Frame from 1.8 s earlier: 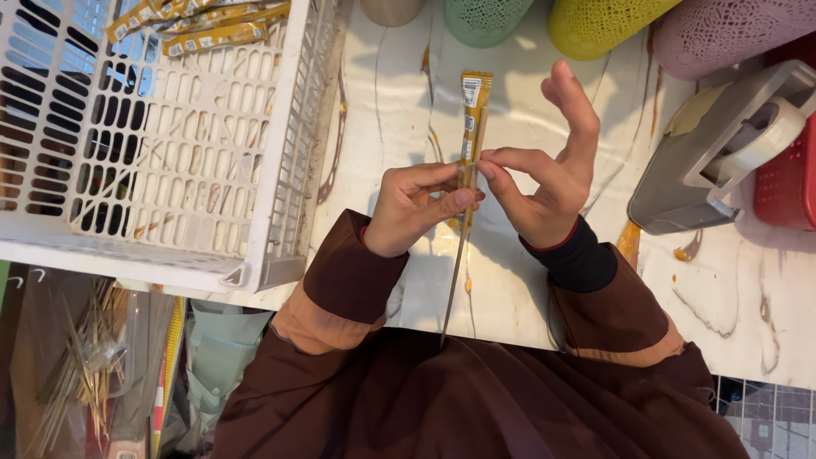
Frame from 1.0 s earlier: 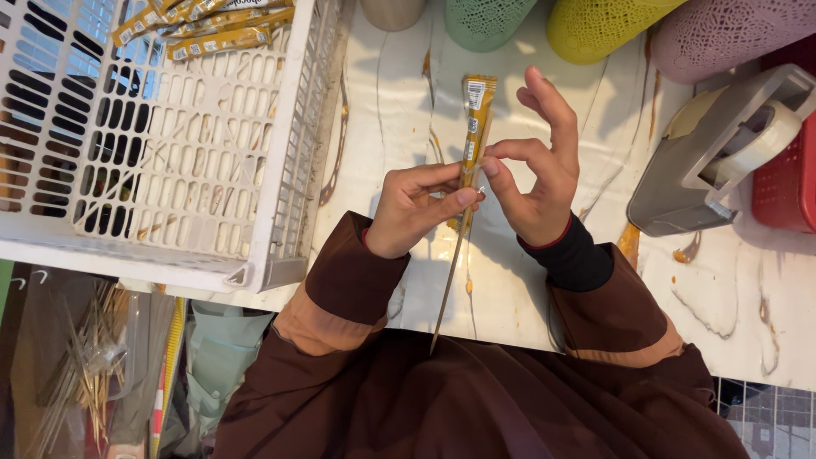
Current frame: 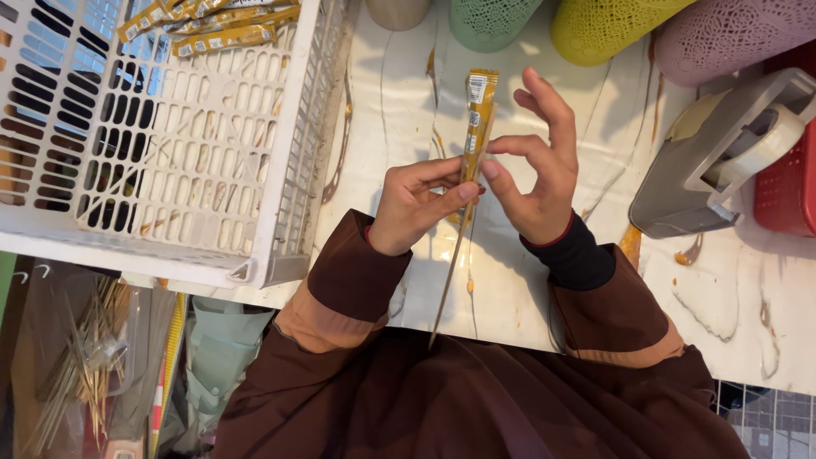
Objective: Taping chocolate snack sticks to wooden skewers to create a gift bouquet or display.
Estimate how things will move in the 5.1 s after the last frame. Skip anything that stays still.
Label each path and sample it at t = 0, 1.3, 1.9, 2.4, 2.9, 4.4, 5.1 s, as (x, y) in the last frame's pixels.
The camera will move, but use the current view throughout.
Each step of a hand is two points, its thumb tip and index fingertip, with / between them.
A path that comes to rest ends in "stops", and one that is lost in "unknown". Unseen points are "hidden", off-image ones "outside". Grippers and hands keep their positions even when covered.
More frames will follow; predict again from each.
gold-wrapped chocolate snack stick: (473, 145) (469, 144) (469, 144) (474, 151) (489, 156) (481, 165) (500, 136)
wooden skewer: (460, 229) (462, 223) (463, 221) (463, 228) (469, 228) (452, 222) (463, 209)
left hand: (469, 190)/(478, 158) (468, 188)/(476, 158) (468, 188)/(475, 158) (471, 194)/(482, 164) (475, 203)/(485, 172) (455, 187)/(485, 180) (464, 192)/(487, 159)

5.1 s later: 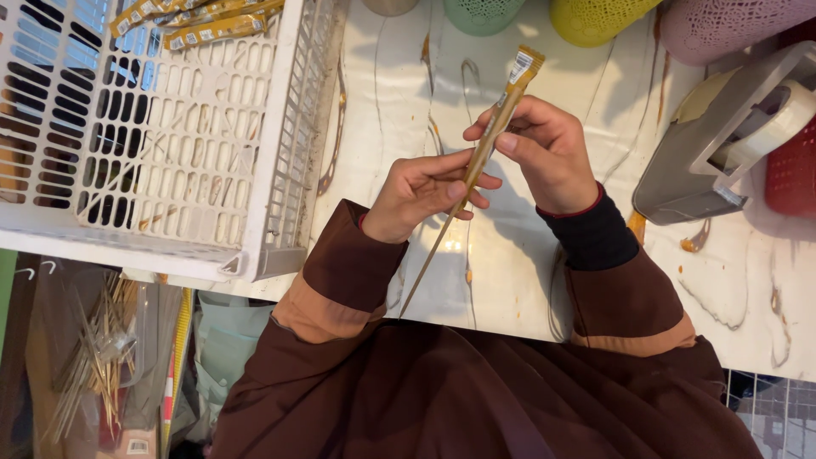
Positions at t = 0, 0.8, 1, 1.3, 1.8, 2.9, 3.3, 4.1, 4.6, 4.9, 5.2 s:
gold-wrapped chocolate snack stick: (495, 125) (471, 119) (468, 119) (468, 122) (474, 127) (463, 123) (465, 131) (497, 105) (453, 105) (440, 103) (435, 99)
wooden skewer: (458, 201) (452, 201) (449, 202) (448, 200) (448, 201) (451, 201) (448, 206) (526, 153) (516, 156) (494, 152) (490, 152)
left hand: (458, 184)/(482, 149) (450, 173)/(458, 136) (448, 167)/(454, 138) (452, 167)/(450, 134) (457, 166)/(449, 132) (449, 162)/(456, 141) (451, 166)/(455, 145) (491, 112)/(489, 90) (449, 97)/(443, 83) (440, 92)/(434, 83) (435, 87)/(428, 87)
right hand: (502, 139)/(487, 119) (471, 161)/(478, 151) (470, 163)/(478, 154) (470, 160)/(481, 156) (469, 166)/(485, 166) (465, 165)/(475, 157) (463, 164)/(473, 160) (516, 143)/(530, 146) (494, 136)/(500, 139) (482, 135)/(481, 144) (475, 134)/(475, 146)

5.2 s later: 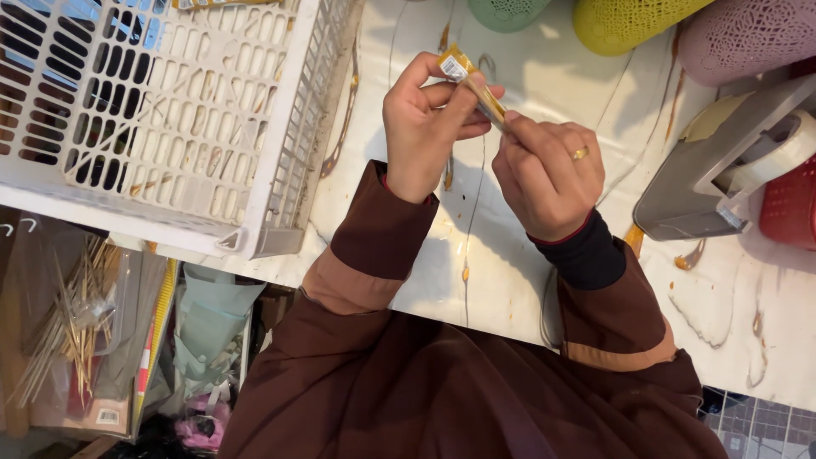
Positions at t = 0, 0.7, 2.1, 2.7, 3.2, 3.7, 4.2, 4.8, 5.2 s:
gold-wrapped chocolate snack stick: (476, 89) (487, 96) (497, 54) (498, 71) (511, 80) (503, 86) (496, 97) (510, 89) (509, 79)
wooden skewer: (527, 150) (546, 134) (501, 152) (503, 165) (519, 172) (536, 195) (559, 195) (570, 191) (542, 178)
piece of clear tape: hidden hidden hidden hidden (494, 113) (484, 114) (471, 113) (374, 41) (504, 104)
left hand: (476, 76)/(468, 76) (484, 86)/(490, 73) (501, 106)/(490, 87) (477, 92)/(481, 92) (488, 100)/(487, 104) (472, 99)/(473, 102) (455, 98)/(456, 103) (369, 57)/(373, 68) (487, 111)/(511, 104)
right hand: (513, 130)/(514, 142) (536, 110)/(539, 118) (504, 124)/(508, 102) (492, 133)/(529, 93) (507, 128)/(524, 90) (512, 131)/(520, 97) (522, 136)/(524, 105) (535, 132)/(541, 99) (524, 122)/(535, 90)

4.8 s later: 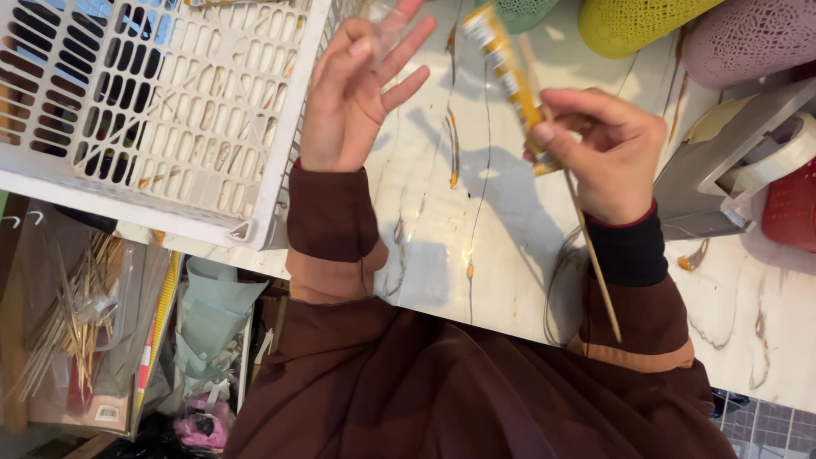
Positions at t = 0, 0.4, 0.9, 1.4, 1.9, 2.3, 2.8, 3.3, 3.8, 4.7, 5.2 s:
gold-wrapped chocolate snack stick: (514, 87) (513, 77) (512, 75) (524, 73) (526, 74) (514, 77) (527, 88) (534, 87) (539, 86) (533, 99) (539, 96)
wooden skewer: (573, 189) (544, 176) (534, 167) (541, 156) (540, 168) (519, 163) (532, 173) (538, 173) (547, 175) (525, 187) (522, 191)
piece of clear tape: (380, 37) (508, 101) (508, 98) (515, 117) (518, 118) (513, 111) (497, 113) (500, 113) (516, 137) hidden hidden
left hand: (375, 53)/(379, 63) (491, 108)/(514, 102) (488, 101)/(510, 102) (498, 120)/(521, 105) (498, 123)/(529, 97) (493, 117)/(524, 95) (483, 116)/(528, 104) (482, 117)/(530, 98) (501, 135)/(545, 107) (521, 151)/(519, 101) (526, 147)/(529, 90)
right hand: (538, 130)/(544, 97) (528, 120)/(539, 88) (536, 121)/(552, 91) (534, 113)/(548, 102) (527, 115)/(543, 106) (519, 123)/(534, 104) (547, 111)/(565, 93) (551, 101)/(568, 76) (537, 129)/(539, 123) (548, 95)/(631, 22) (542, 107)/(617, 35)

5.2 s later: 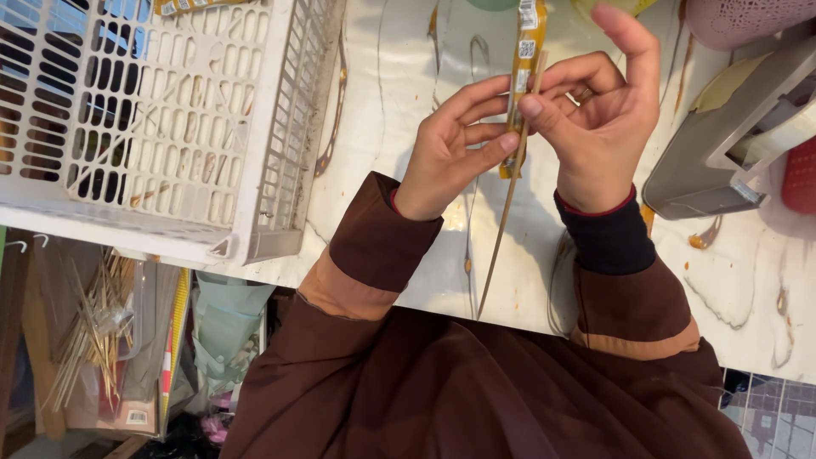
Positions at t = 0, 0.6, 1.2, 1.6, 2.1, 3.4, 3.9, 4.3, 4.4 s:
gold-wrapped chocolate snack stick: (522, 84) (518, 86) (504, 83) (509, 87) (500, 82) (506, 97) (527, 100) (536, 114) (539, 116)
wooden skewer: (511, 186) (507, 190) (496, 188) (496, 193) (492, 188) (486, 197) (495, 200) (502, 203) (503, 205)
piece of clear tape: hidden hidden (514, 91) (519, 104) (509, 118) (496, 143) (516, 132) hidden hidden
left hand: (511, 140)/(511, 79) (519, 147)/(510, 73) (502, 138)/(494, 65) (505, 145)/(499, 72) (502, 139)/(496, 73) (500, 145)/(506, 85) (510, 153)/(517, 95) (518, 161)/(529, 108) (523, 165)/(536, 111)
right hand: (524, 97)/(600, 12) (545, 84)/(588, 32) (537, 102)/(520, 99) (514, 114)/(522, 103) (506, 122)/(516, 106) (564, 120)/(629, 24) (503, 133)/(584, 17) (533, 94)/(608, 3) (544, 87)/(607, 12)

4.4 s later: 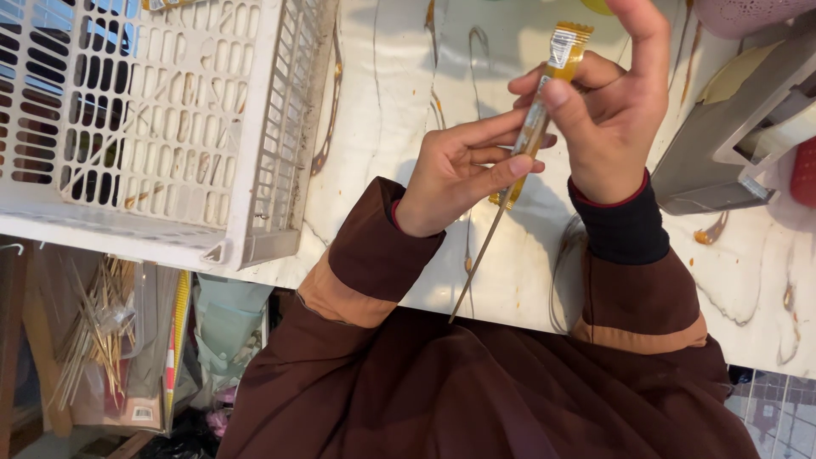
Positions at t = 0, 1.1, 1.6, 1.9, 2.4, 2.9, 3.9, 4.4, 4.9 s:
gold-wrapped chocolate snack stick: (539, 112) (524, 113) (559, 149) (552, 148) (554, 149) (538, 135) (657, 143) outside outside
wooden skewer: (502, 204) (495, 205) (492, 237) (488, 234) (492, 228) (478, 231) (528, 238) (679, 254) outside
left hand: (523, 162)/(536, 106) (502, 164)/(526, 114) (517, 199)/(545, 167) (517, 193)/(550, 143) (519, 193)/(544, 165) (508, 184)/(538, 145) (573, 210)/(585, 181) (695, 232)/(713, 207) (602, 149)/(610, 140)
right hand: (544, 82)/(609, 3) (514, 156)/outside (541, 174)/(555, 22) (562, 141)/(576, 0) (536, 195)/(550, 42) (569, 105)/(575, 9) (616, 185)/(645, 144) (772, 217)/(805, 185) outside

